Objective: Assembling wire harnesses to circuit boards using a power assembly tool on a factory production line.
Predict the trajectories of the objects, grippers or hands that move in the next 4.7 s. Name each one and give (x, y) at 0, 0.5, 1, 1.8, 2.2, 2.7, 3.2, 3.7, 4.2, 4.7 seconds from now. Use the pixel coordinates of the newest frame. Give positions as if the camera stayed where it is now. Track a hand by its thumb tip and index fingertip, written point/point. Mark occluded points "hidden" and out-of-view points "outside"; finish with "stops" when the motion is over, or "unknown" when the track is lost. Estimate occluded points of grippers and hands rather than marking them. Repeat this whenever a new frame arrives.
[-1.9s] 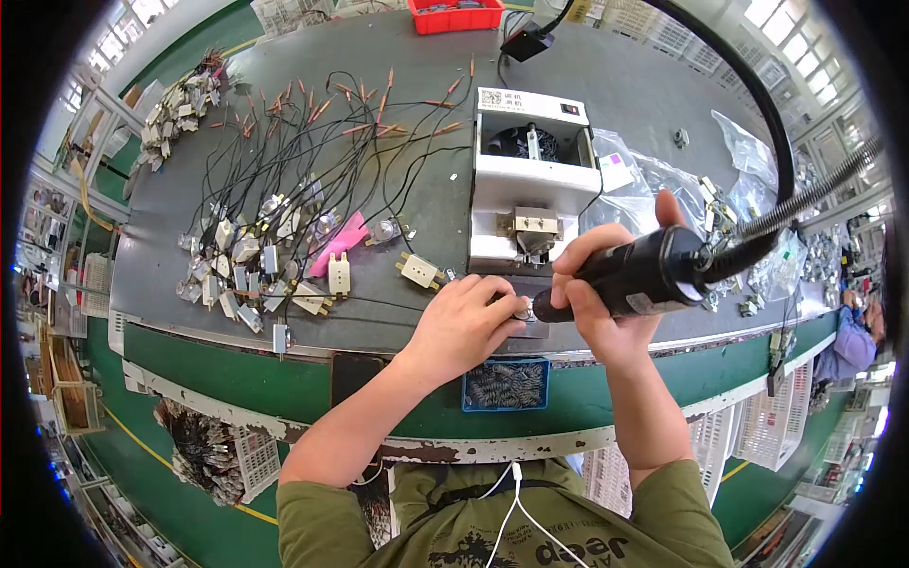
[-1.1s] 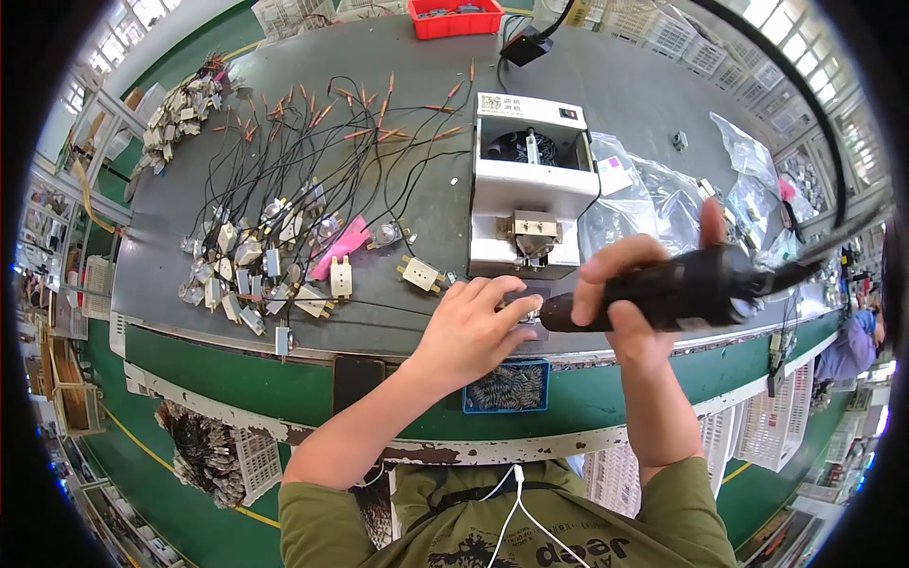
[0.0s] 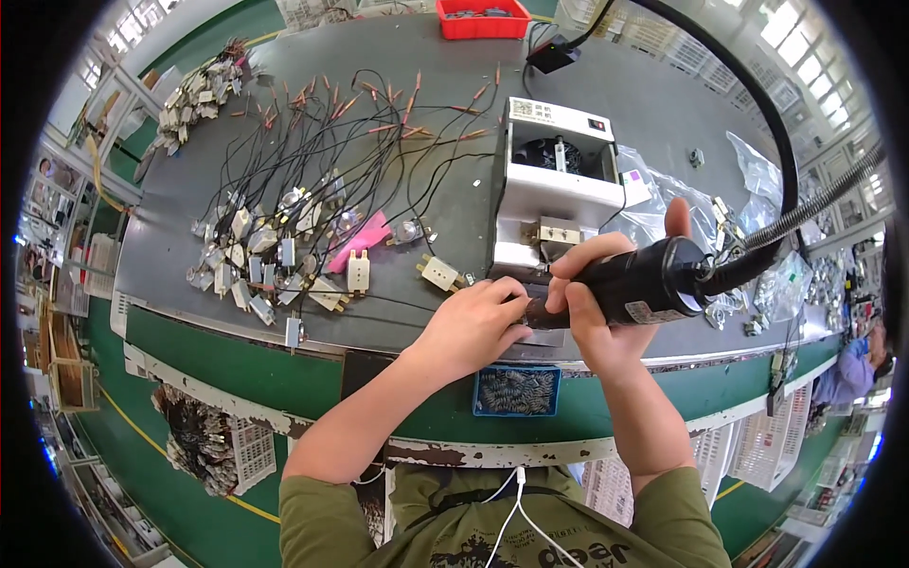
black electric screwdriver: (625, 288) (604, 278) (604, 299) (695, 181) stops
round metal thermostat cap with black lead: hidden hidden hidden (535, 365) (533, 375) (514, 299) (513, 327) (514, 332) (517, 329) (503, 329)
left hand: (526, 332)/(522, 309) (526, 331)/(521, 307) (521, 326)/(531, 304) (509, 374)/(525, 345) (504, 392)/(520, 364) (486, 318)/(491, 286) (486, 344)/(495, 313) (482, 350)/(492, 320) (483, 346)/(492, 317) (478, 345)/(486, 317)
right hand: (557, 287)/(671, 191) (526, 292)/(630, 171) (522, 293)/(588, 244) (572, 342)/(615, 309) (545, 343)/(551, 325) (552, 347)/(553, 334) (544, 392)/(543, 382) (576, 346)/(565, 362) (543, 382)/(537, 363) (533, 393)/(530, 380)

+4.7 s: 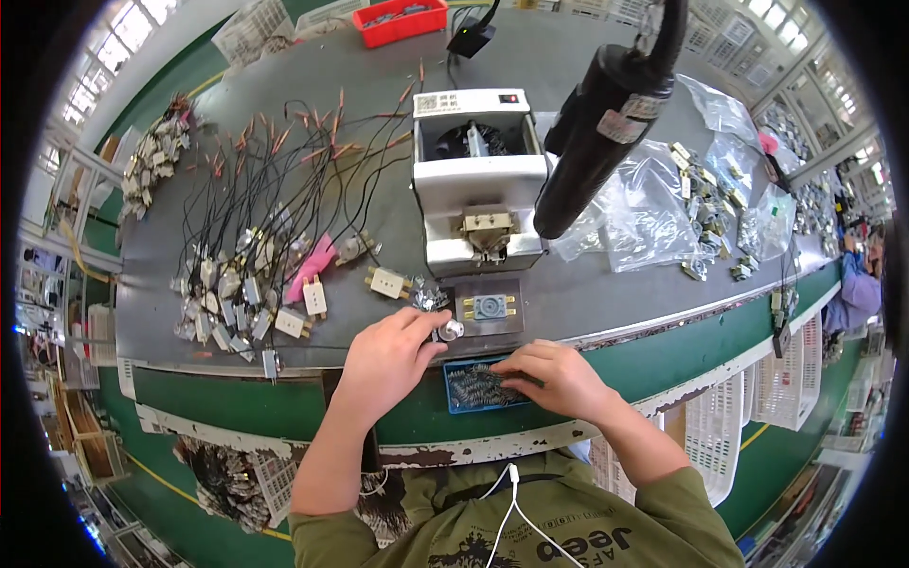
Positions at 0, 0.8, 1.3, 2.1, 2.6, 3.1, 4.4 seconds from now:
black electric screwdriver: (601, 132) (601, 132) (601, 132) (601, 132) (601, 132) (601, 132) (636, 218)
round metal thermostat cap with black lead: (450, 329) (451, 330) (450, 330) (454, 327) (467, 332) (480, 337) (498, 309)
right hand: (508, 384)/(502, 372) (540, 355)/(536, 338) (575, 235)/(577, 226) (537, 317)/(538, 303) (502, 303)/(503, 297) (499, 338)/(484, 294) (589, 283)/(635, 94)

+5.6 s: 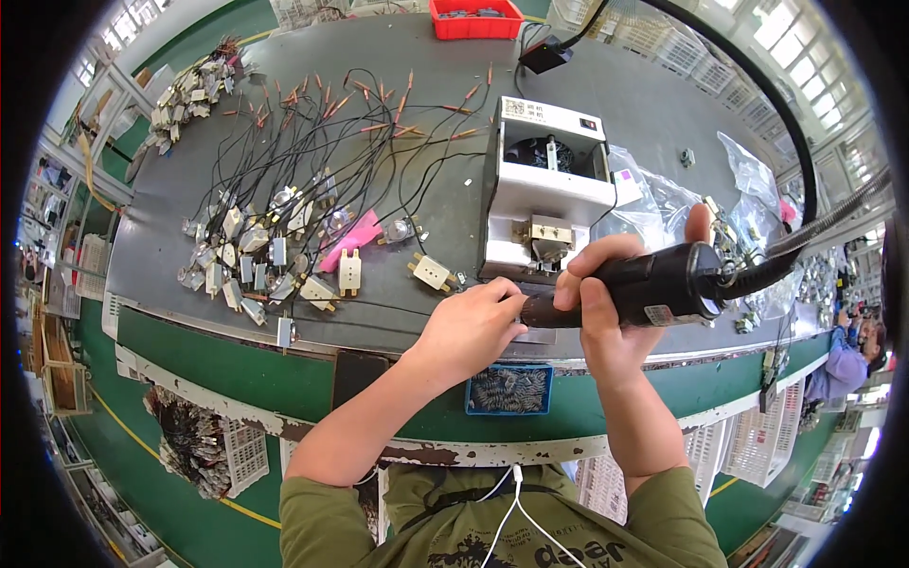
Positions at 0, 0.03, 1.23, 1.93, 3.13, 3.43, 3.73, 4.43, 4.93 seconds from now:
black electric screwdriver: (636, 290) (632, 288) (627, 278) (616, 280) (701, 286) (700, 293) (707, 289) (714, 286) (720, 291)
left hand: (520, 330)/(521, 307) (520, 330)/(521, 307) (529, 330)/(517, 312) (522, 331)/(516, 308) (388, 396)/(342, 343) (382, 407)/(349, 351) stops
right hand: (575, 283)/(689, 200) (572, 283)/(686, 200) (580, 295)/(665, 165) (540, 273)/(653, 184) (667, 274)/(756, 197) (660, 284)/(751, 203) (672, 279)/(758, 204) (685, 280)/(761, 202) (679, 286)/(765, 204)

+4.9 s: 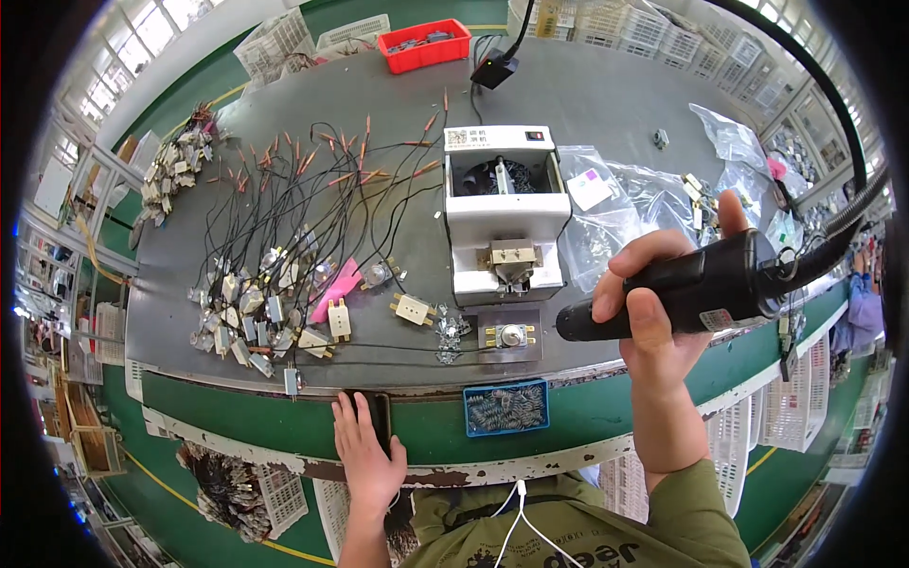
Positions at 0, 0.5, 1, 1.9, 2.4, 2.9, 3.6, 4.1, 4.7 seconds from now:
black electric screwdriver: (682, 291) (676, 278) (633, 235) (604, 226) (590, 191) (590, 215) (606, 299) (604, 304) (596, 308)
left hand: (393, 441)/(355, 394) (393, 437)/(362, 393) (450, 388)/(452, 365) (500, 360)/(508, 328) (502, 354)/(511, 327) (506, 355)/(510, 328) (509, 354)/(512, 328) (508, 354)/(509, 329) (509, 352)/(515, 324)
right hand: (626, 298)/(724, 182) (620, 280)/(728, 168) (543, 232)/(662, 132) (518, 225)/(628, 122) (518, 204)/(604, 98) (519, 222)/(617, 116) (544, 302)/(634, 195) (533, 309)/(590, 220) (536, 308)/(634, 210)

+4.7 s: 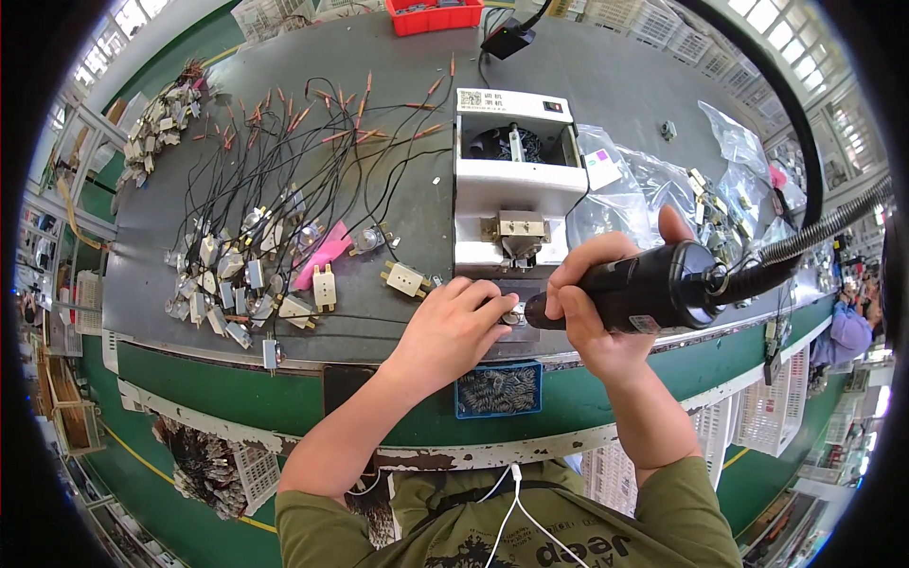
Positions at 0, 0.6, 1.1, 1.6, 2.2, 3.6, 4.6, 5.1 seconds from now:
black electric screwdriver: (635, 293) (606, 288) (659, 256) (596, 169) stops
round metal thermostat cap with black lead: (514, 312) (515, 311) (509, 336) (209, 460) hidden hidden hidden hidden
thermostat body with brass terminals: (516, 315) (516, 329) (516, 341) (213, 463) hidden hidden hidden hidden
cream thermostat with black lead: (405, 280) (405, 280) (405, 280) (405, 280) (405, 280) (540, 371) (507, 314) (497, 314)
left hand: (504, 331)/(511, 302) (500, 333)/(513, 303) (485, 356)/(508, 331) (218, 465)/(201, 457) (264, 346)/(255, 330) (444, 364)/(463, 321) (423, 332)/(425, 316) (444, 331)/(451, 322)
right hand: (547, 286)/(667, 193) (527, 295)/(632, 184) (589, 256)/(688, 159) (644, 313)/(737, 248) (587, 348)/(600, 316) (517, 383)/(505, 311) (516, 329)/(513, 304) (516, 331)/(508, 310)

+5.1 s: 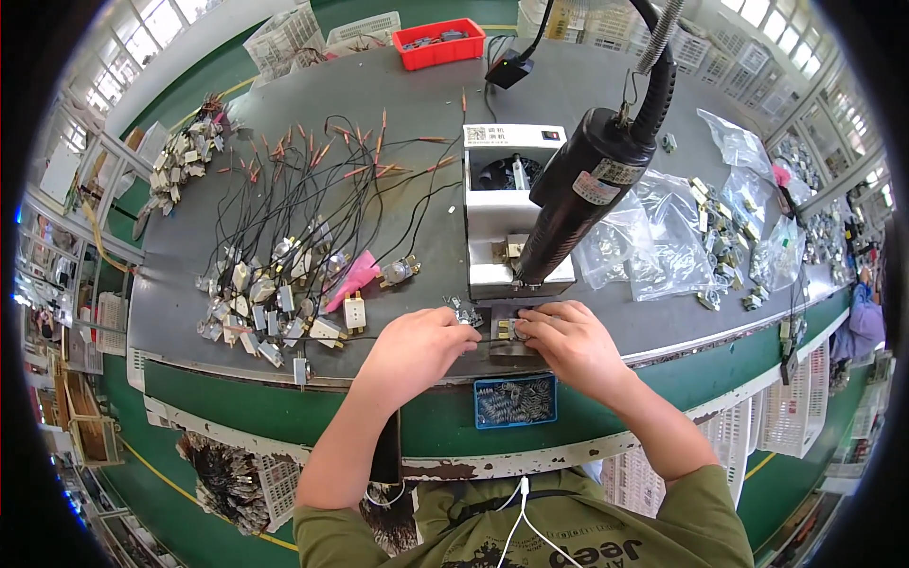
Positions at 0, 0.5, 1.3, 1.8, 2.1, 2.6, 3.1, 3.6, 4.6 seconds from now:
black electric screwdriver: (587, 187) (587, 187) (667, 289) (621, 283) (613, 294) (600, 266) (610, 288) (678, 302) (585, 283)
cream thermostat with black lead: (513, 329) (527, 324) (529, 324) (530, 323) (528, 323) (528, 323) (527, 323) (532, 324) (515, 322)
left hand: (464, 347)/(470, 338) (512, 344)/(524, 325) (519, 344)/(524, 324) (518, 343)/(522, 327) (519, 342)/(523, 324) (520, 341)/(525, 324) (518, 342)/(524, 325) (521, 336)/(521, 324) (517, 340)/(509, 319)
right hand: (531, 344)/(523, 325) (566, 264)/(625, 203) (666, 323)/(694, 150) (564, 282)/(662, 188) (552, 293)/(641, 194) (545, 307)/(582, 169) (540, 326)/(596, 186) (648, 315)/(738, 176) (524, 288)/(623, 176)

